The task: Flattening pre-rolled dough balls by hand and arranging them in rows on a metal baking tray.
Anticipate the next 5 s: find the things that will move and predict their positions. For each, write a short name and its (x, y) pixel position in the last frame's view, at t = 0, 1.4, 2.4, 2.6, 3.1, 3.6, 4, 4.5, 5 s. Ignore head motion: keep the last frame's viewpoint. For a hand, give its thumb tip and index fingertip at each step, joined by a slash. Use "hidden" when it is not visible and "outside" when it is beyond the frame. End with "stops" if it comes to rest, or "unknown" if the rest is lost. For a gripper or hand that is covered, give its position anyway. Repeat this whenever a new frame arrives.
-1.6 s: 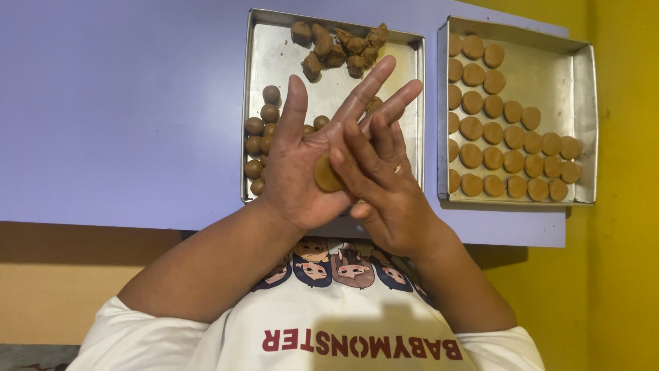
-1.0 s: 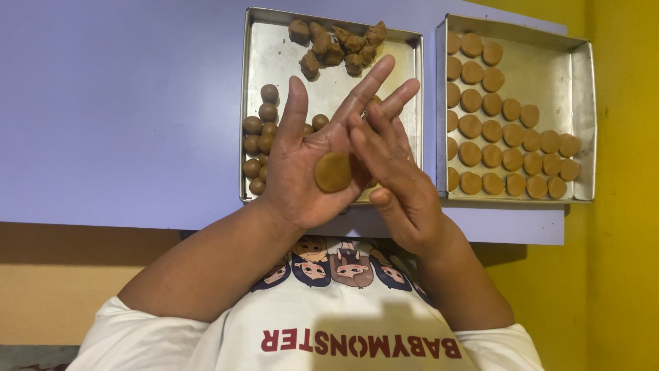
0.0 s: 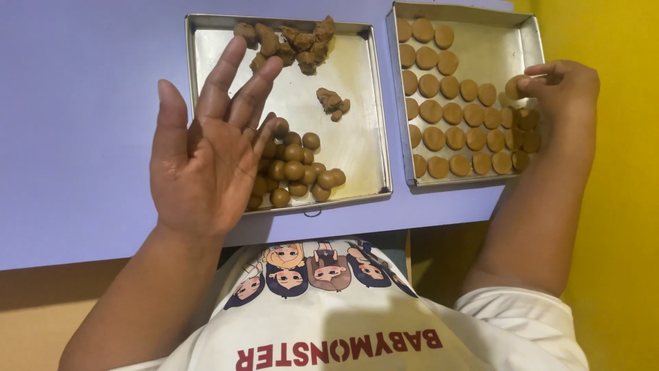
brown dough piece: (517, 88) (501, 96) stops
brown dough piece: hidden (321, 143) (294, 125) (293, 124) hidden hidden hidden hidden hidden
left hand: (163, 92)/(241, 41) (311, 141)/(321, 107) (287, 126)/(291, 102) (283, 121)/(299, 106) (298, 137)/(308, 104) (206, 89)/(295, 51) (227, 89)/(314, 59) (206, 87)/(307, 50) (200, 82)/(303, 40)
right hand: (519, 81)/(527, 75) (325, 157)/(328, 132) (356, 93)/(357, 86) (338, 106)/(331, 97) (309, 152)/(304, 129) (258, 260)/(229, 212) (255, 258)/(229, 223) (287, 200)/(276, 150) (287, 222)/(272, 179)

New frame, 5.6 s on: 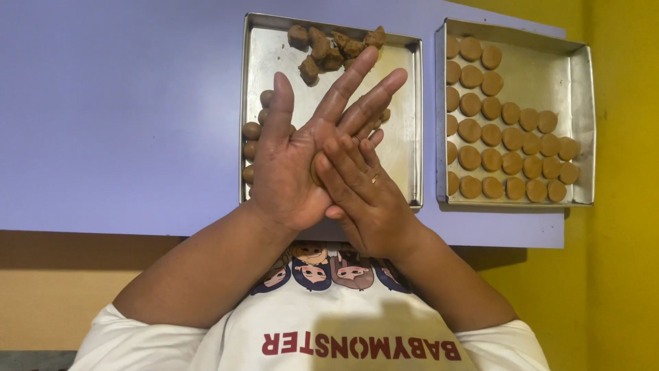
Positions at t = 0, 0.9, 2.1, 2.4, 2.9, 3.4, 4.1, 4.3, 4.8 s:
brown dough piece: (319, 170) (326, 175) (588, 105) (568, 120) (566, 122) (561, 125) stops
brown dough piece: (359, 186) (359, 186) (359, 186) (359, 186) (359, 186) (370, 176) (353, 176) (348, 177) (331, 178)
left hand: (277, 80)/(373, 53) (270, 84)/(373, 57) (259, 85)/(340, 45) (270, 88)/(337, 51) (258, 78)/(310, 42) (267, 82)/(304, 52) (293, 90)/(372, 72) (290, 90)/(380, 69) (298, 90)/(392, 72)
right hand: (331, 207)/(322, 163) (344, 203)/(338, 154) (595, 106)/(596, 96) (575, 116)/(580, 112) (554, 92)/(550, 78) (374, 183)/(369, 164) (332, 200)/(327, 170) (333, 214)/(327, 174) (345, 214)/(339, 166)

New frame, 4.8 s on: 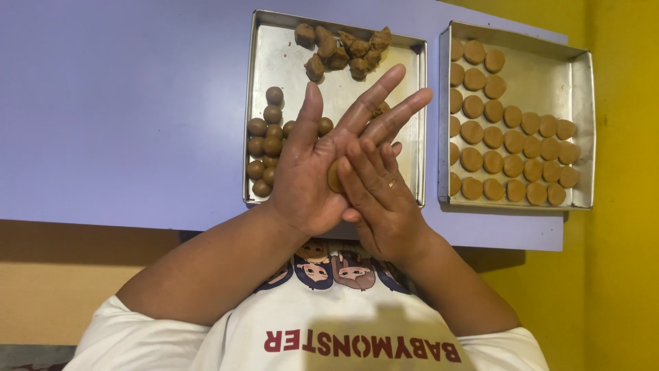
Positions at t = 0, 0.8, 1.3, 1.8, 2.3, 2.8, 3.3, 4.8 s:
brown dough piece: (339, 176) (343, 176) (341, 175) (427, 123) (561, 41) (520, 51) (515, 53) (515, 53)
left hand: (309, 89)/(401, 73) (293, 92)/(386, 75) (297, 87)/(394, 71) (316, 105)/(394, 78) (283, 88)/(352, 58) (250, 73)/(323, 44) (238, 70)/(310, 40) (366, 149)/(372, 135)
right hand: (350, 213)/(345, 166) (367, 219)/(348, 169) (349, 202)/(336, 160) (353, 190)/(347, 174) (516, 55)/(528, 39) (518, 52)/(528, 51) (539, 35)/(535, 37) (377, 151)/(385, 138)

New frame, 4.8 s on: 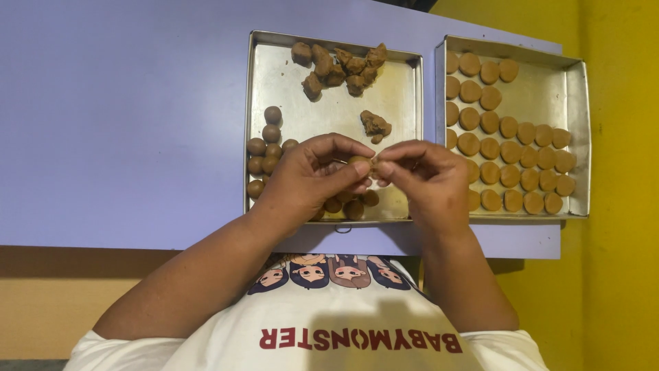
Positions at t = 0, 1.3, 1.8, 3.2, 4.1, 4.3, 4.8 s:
brown dough piece: (361, 166) hidden hidden hidden hidden (331, 169) (340, 155)
left hand: (366, 166)/(371, 150) (300, 106)/(376, 91) (261, 98)/(354, 69) (254, 97)/(348, 65) (315, 113)/(384, 92) (255, 92)/(340, 50) (325, 103)/(396, 86)
right hand: (377, 166)/(384, 153) (295, 257)/(277, 216) (334, 214)/(330, 167) (332, 213)/(331, 163) (303, 253)/(294, 222) (339, 220)/(341, 171) (304, 246)/(303, 213)

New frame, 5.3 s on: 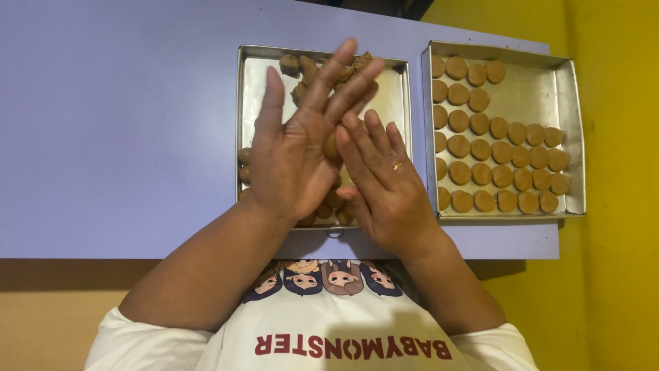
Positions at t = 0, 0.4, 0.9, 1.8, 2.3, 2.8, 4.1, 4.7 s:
brown dough piece: (334, 147) (330, 156) (322, 169) (325, 173) (328, 177) (352, 210) (513, 73) (513, 73)
left hand: (270, 73)/(353, 44) (265, 74)/(354, 38) (278, 83)/(368, 57) (279, 88)/(370, 69) (278, 94)/(372, 67) (292, 106)/(370, 81) (233, 98)/(274, 68) (280, 121)/(294, 89)
right hand: (342, 189)/(344, 136) (342, 205)/(337, 156) (350, 210)/(326, 159) (357, 202)/(333, 152) (367, 198)/(357, 139) (352, 222)/(353, 194) (406, 141)/(392, 129) (338, 186)/(336, 163)

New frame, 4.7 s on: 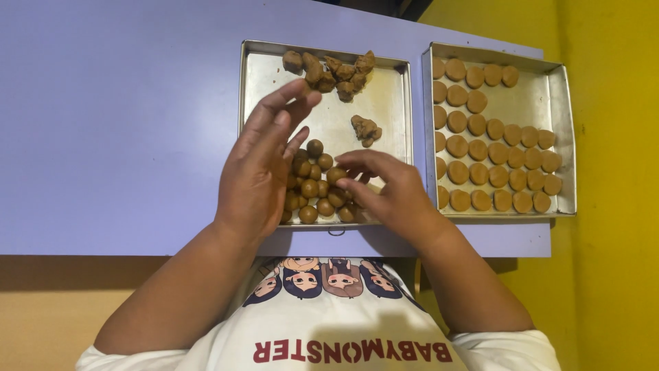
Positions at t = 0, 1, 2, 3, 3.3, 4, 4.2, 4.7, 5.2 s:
brown dough piece: (337, 176) (341, 140) (351, 162) hidden hidden hidden hidden hidden (317, 169)
left hand: (287, 118)/(300, 87) (335, 142)/(339, 122) (359, 165)/(363, 148) (351, 155)/(357, 133) (289, 108)/(355, 91) (305, 108)/(376, 97) (262, 92)/(337, 53) (306, 102)/(379, 86) (237, 81)/(321, 35)
right hand: (339, 185)/(338, 162) (401, 129)/(396, 114) (363, 169)/(361, 163) (351, 167)/(343, 144) (334, 184)/(333, 157) (311, 212)/(313, 174) (307, 260)/(297, 218) (313, 215)/(319, 176) (325, 232)/(326, 182)

